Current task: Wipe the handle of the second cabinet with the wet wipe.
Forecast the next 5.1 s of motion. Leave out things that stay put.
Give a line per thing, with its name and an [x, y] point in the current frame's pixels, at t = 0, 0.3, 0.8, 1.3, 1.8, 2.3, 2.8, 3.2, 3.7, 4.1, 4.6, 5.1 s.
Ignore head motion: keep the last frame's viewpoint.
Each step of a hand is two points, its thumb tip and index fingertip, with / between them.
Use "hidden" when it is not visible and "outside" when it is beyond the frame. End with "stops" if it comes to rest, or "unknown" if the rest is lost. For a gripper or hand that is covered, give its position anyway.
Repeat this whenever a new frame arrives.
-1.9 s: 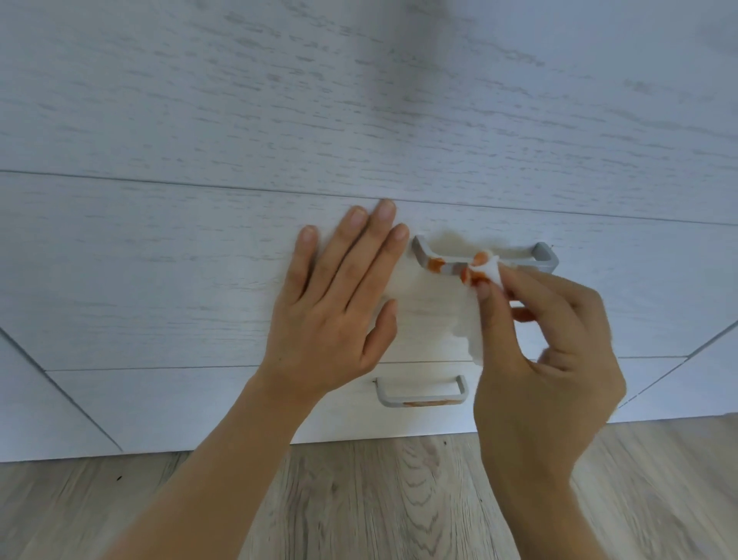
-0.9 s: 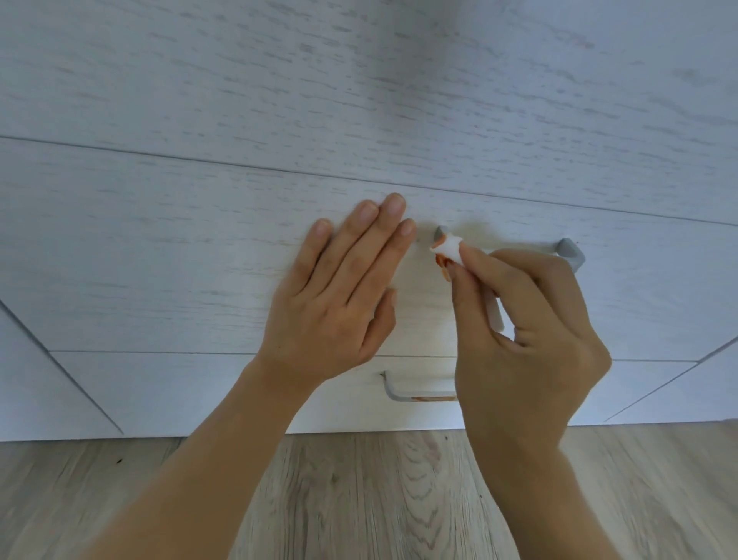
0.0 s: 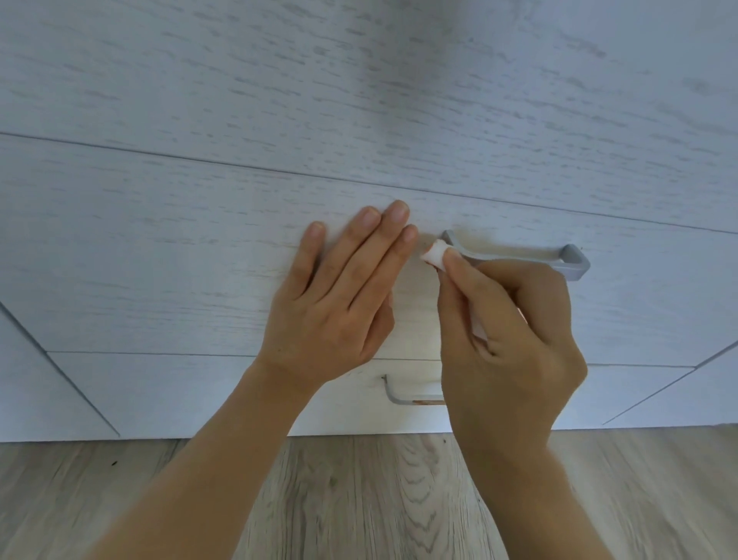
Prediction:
stained white wet wipe: [438, 255] [464, 275] [478, 292] [495, 272] [498, 273] [497, 273] [493, 273] [502, 276] [587, 274] [597, 280] [512, 395] [492, 392]
left hand: [378, 275]/[400, 212] [373, 275]/[398, 213] [373, 274]/[397, 213] [374, 274]/[398, 213] [372, 275]/[398, 211] [371, 273]/[398, 212] [372, 273]/[399, 211] [380, 271]/[413, 209] [385, 270]/[420, 205] [390, 268]/[418, 204] [374, 375]/[388, 323] [398, 382]/[399, 327]
right hand: [460, 264]/[460, 250] [483, 280]/[489, 264] [507, 290]/[492, 266] [467, 267]/[504, 240] [490, 269]/[507, 243] [499, 274]/[501, 246] [486, 267]/[507, 246] [501, 273]/[511, 260] [599, 277]/[602, 261] [594, 285]/[610, 261] [514, 401]/[516, 380] [494, 396]/[491, 385]

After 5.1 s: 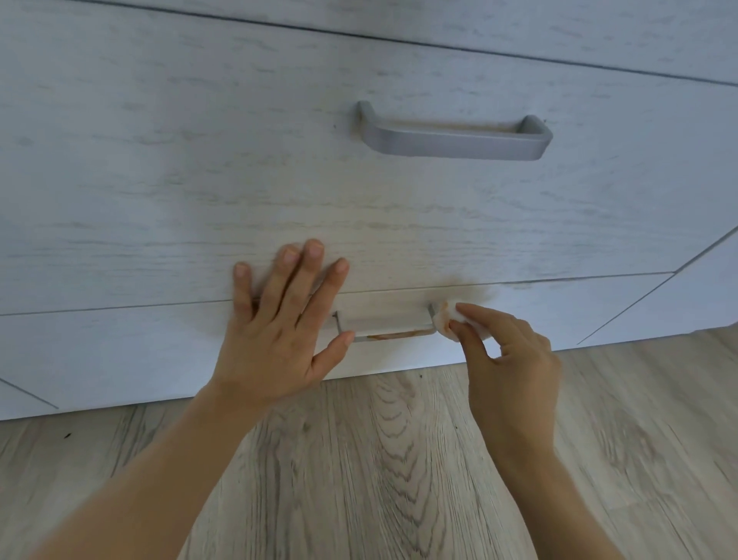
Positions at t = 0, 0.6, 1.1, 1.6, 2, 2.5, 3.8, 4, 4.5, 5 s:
stained white wet wipe: [454, 318] [448, 322] [445, 330] [434, 340] [444, 336] [429, 338] [413, 343] [408, 342] [412, 341] [393, 341]
left hand: [351, 318]/[337, 253] [351, 322]/[335, 259] [354, 325]/[336, 266] stops
right hand: [457, 322]/[452, 310] [440, 322]/[442, 309] [440, 337]/[450, 326] [420, 341]/[435, 334] [436, 339]/[445, 323] [421, 339]/[428, 327] [416, 342]/[415, 327] [408, 342]/[410, 327] [413, 342]/[415, 327] [406, 339]/[404, 327]

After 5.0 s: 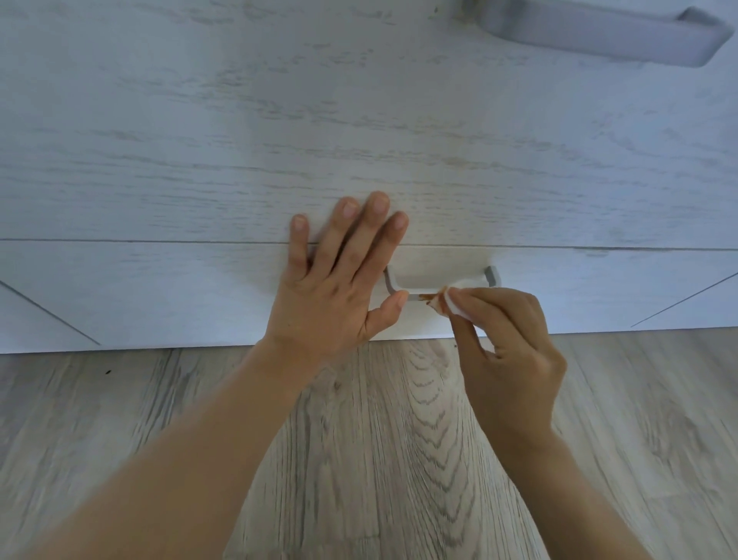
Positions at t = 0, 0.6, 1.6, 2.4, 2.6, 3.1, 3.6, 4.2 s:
stained white wet wipe: [445, 303] [438, 304] [441, 304] [421, 302] [409, 303] [390, 312] [374, 284] [387, 312]
left hand: [406, 286]/[399, 214] [386, 285]/[389, 216] [382, 283]/[387, 218] [367, 281]/[381, 216] [362, 280]/[377, 217] [335, 266]/[374, 214] [326, 263]/[373, 214] [325, 264]/[372, 215]
right hand: [459, 302]/[459, 287] [437, 303]/[445, 288] [431, 298]/[441, 293] [422, 312]/[425, 289] [418, 309]/[421, 290] [396, 318]/[398, 302] [375, 274]/[377, 269] [395, 308]/[394, 300]

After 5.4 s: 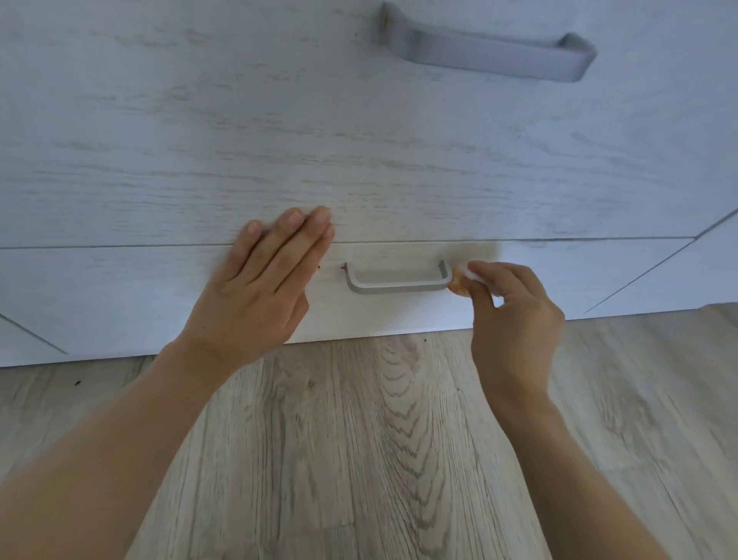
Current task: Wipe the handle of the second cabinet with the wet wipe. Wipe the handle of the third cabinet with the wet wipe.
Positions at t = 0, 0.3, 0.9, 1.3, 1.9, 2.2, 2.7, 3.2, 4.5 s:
stained white wet wipe: [464, 278] [449, 301] [359, 157] hidden hidden hidden hidden hidden hidden
left hand: [291, 264]/[320, 213] [293, 266]/[321, 212] [214, 279]/[271, 229] unknown
right hand: [477, 282]/[470, 270] [453, 300]/[441, 292] [359, 144]/[347, 147] unknown

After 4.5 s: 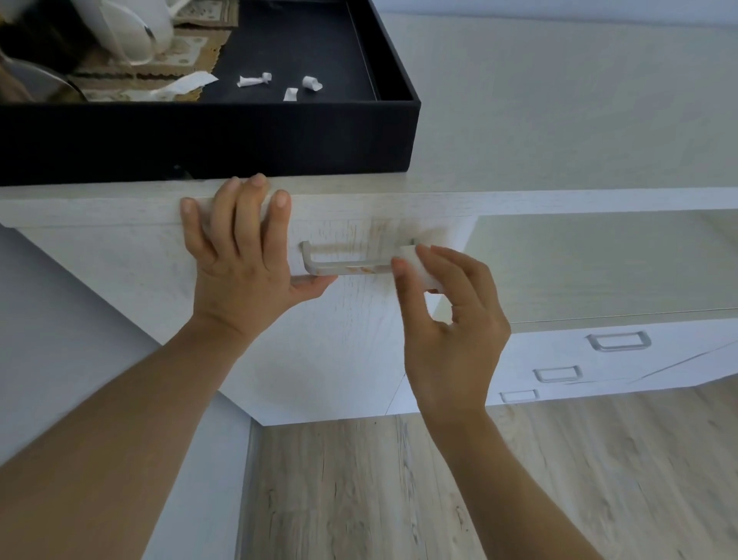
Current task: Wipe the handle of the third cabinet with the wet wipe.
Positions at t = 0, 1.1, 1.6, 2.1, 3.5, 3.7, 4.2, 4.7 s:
stained white wet wipe: [415, 264] [427, 264] [415, 272] [417, 273] [428, 279] [403, 285] [383, 286] [391, 284]
right hand: [404, 263]/[416, 250] [425, 264]/[430, 242] [411, 275]/[423, 261] [414, 279]/[427, 264] [416, 281]/[434, 277] [400, 289]/[414, 282] [380, 288]/[390, 284] [387, 287]/[397, 275]

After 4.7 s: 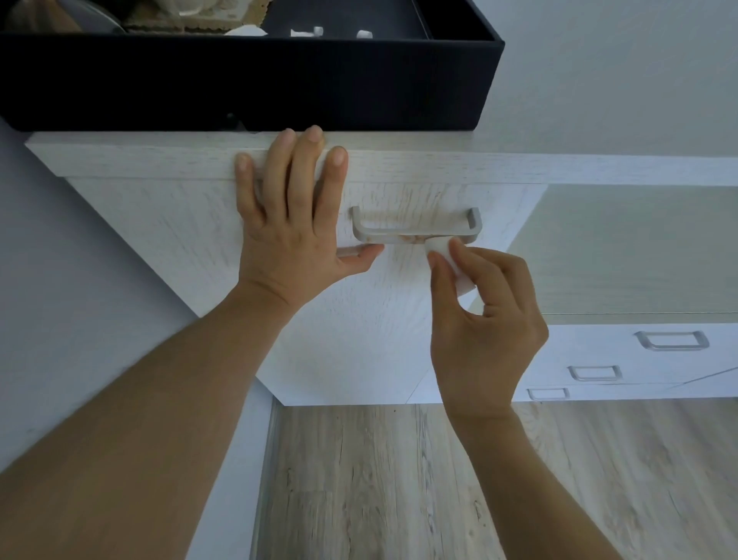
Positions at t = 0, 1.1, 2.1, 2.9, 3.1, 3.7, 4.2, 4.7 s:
stained white wet wipe: [445, 256] [419, 251] [399, 250] [396, 246] [382, 245] [387, 251] [371, 251] [388, 261]
left hand: [379, 224]/[326, 150] [381, 228]/[328, 152] [384, 235]/[329, 160] [377, 248]/[339, 155] [379, 251]/[332, 162] [377, 256]/[329, 161] [376, 244]/[327, 159] [358, 253]/[341, 170]
right hand: [440, 259]/[453, 246] [423, 260]/[430, 240] [415, 253]/[415, 234] [405, 253]/[411, 234] [394, 253]/[399, 232] [391, 257]/[397, 239] [381, 253]/[381, 241] [394, 272]/[395, 256]

